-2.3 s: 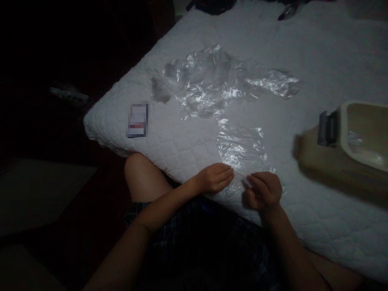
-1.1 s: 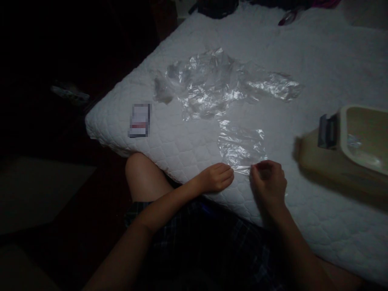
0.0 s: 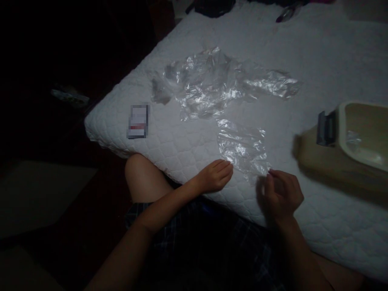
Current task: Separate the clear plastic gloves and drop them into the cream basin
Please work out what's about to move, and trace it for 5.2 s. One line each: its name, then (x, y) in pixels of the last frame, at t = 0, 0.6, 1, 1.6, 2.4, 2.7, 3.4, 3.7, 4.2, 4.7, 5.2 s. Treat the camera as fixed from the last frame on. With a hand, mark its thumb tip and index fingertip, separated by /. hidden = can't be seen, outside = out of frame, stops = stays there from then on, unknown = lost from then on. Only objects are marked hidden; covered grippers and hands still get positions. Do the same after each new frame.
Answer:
left hand: (229, 176)/(233, 173) (237, 181)/(241, 176) (236, 183)/(241, 174) (236, 183)/(241, 174) (236, 183)/(241, 174) (236, 182)/(243, 173) (236, 182)/(241, 173) (236, 183)/(241, 174) (236, 182)/(242, 173) stops
right hand: (264, 178)/(267, 172) (247, 185)/(255, 186) (252, 182)/(251, 177) (261, 179)/(262, 169) (261, 179)/(261, 168) (264, 186)/(256, 178) (250, 164)/(253, 158) (250, 164)/(250, 161) (249, 166)/(242, 159) (254, 166)/(250, 157) (251, 165)/(247, 156)

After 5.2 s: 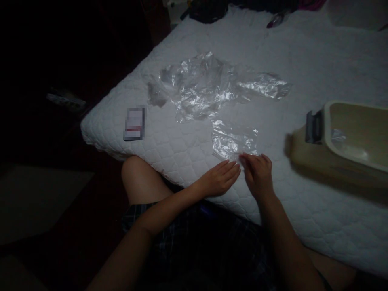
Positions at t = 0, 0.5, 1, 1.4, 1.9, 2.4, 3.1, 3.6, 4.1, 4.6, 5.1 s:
left hand: (232, 180)/(239, 172) (231, 180)/(237, 173) (231, 180)/(237, 174) (231, 180)/(238, 174) (231, 180)/(237, 174) (231, 180)/(237, 174) (231, 181)/(238, 173) (230, 180)/(238, 174) (229, 179)/(235, 172) (216, 161)/(221, 158) (218, 161)/(221, 159)
right hand: (245, 164)/(241, 155) (269, 168)/(270, 161) (270, 176)/(269, 169) (263, 172)/(261, 165) (263, 170)/(261, 166) (252, 163)/(254, 158) (251, 166)/(250, 162) (249, 174)/(248, 168) (245, 174)/(240, 167) (247, 177)/(247, 172) (247, 175)/(244, 170)

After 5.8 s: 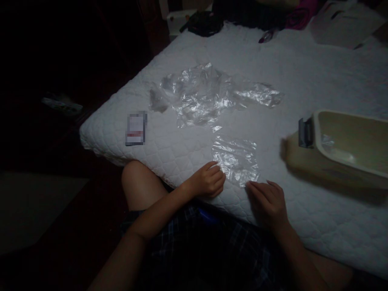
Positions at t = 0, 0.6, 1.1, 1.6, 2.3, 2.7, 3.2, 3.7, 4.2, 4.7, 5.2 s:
left hand: (223, 184)/(223, 179) (213, 143)/(212, 148) (216, 144)/(217, 140) (217, 144)/(219, 137) (219, 144)/(217, 141) (215, 137)/(214, 140) (214, 147)/(212, 149) (216, 147)/(215, 149) (215, 150)/(214, 146) (217, 150)/(214, 147) (217, 153)/(215, 149)
right hand: (252, 193)/(247, 187) (257, 154)/(255, 155) (255, 152)/(254, 149) (255, 154)/(254, 150) (256, 153)/(256, 148) (258, 152)/(259, 148) (259, 161)/(257, 161) (256, 162)/(255, 161) (254, 160)/(254, 159) (252, 161)/(253, 159) (254, 159)/(256, 158)

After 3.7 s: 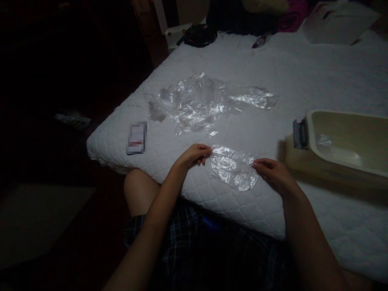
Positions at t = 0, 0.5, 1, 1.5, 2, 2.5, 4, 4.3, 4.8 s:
left hand: (213, 152)/(212, 155) (212, 155)/(211, 152) (214, 155)/(212, 152) (214, 158)/(213, 154) (210, 158)/(213, 158) (211, 159)/(213, 158) (224, 168)/(221, 167) (223, 169)/(222, 169) (222, 172)/(221, 172)
right hand: (253, 166)/(253, 164) (252, 164)/(252, 162) (250, 164)/(251, 162) (252, 163)/(254, 161) (255, 166)/(254, 166) (258, 167)/(258, 154) (249, 172)/(248, 170) (248, 174)/(246, 173) (251, 172)/(248, 165)

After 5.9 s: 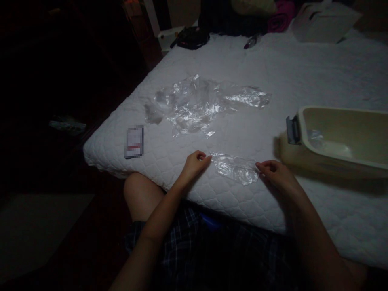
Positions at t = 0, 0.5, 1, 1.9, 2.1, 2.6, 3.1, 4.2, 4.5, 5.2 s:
clear plastic glove: (234, 168) (233, 168) (234, 167) (233, 168) (232, 169) (233, 168) (232, 169) (232, 170) (232, 172) (232, 176)
left hand: (212, 157)/(208, 157) (216, 162)/(213, 154) (220, 163)/(215, 158) (218, 164)/(214, 162) (218, 165)/(215, 162) (218, 163)/(215, 162) (218, 164)/(216, 163) (218, 164)/(217, 160) (216, 166)/(216, 163) (211, 176)/(216, 174)
right hand: (255, 164)/(260, 168) (251, 167)/(254, 165) (250, 166)/(252, 166) (249, 168)/(249, 166) (248, 169)/(249, 167) (248, 167)/(249, 165) (247, 168)/(250, 166) (247, 170)/(247, 163) (247, 169)/(248, 162) (255, 183)/(249, 182)

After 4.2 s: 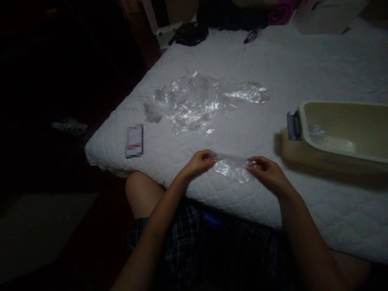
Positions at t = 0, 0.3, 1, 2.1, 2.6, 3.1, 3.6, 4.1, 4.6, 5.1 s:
clear plastic glove: (232, 167) (232, 170) (232, 174) (224, 177) (225, 177) (232, 171) (226, 172) (230, 173) (231, 172) (231, 159)
left hand: (218, 161)/(217, 158) (216, 164)/(216, 161) (211, 174)/(216, 171) (205, 193)/(215, 179) (209, 177)/(219, 174) (214, 180)/(222, 178) (214, 174)/(223, 171) (220, 175)/(225, 173) (224, 174)/(226, 169) (225, 167)/(225, 168)
right hand: (247, 167)/(247, 160) (248, 167)/(248, 160) (256, 180)/(249, 179) (227, 197)/(227, 174) (238, 192)/(225, 174) (244, 176)/(243, 158) (239, 169)/(232, 165) (242, 173)/(236, 166) (238, 174)/(233, 169) (235, 168)/(235, 168)

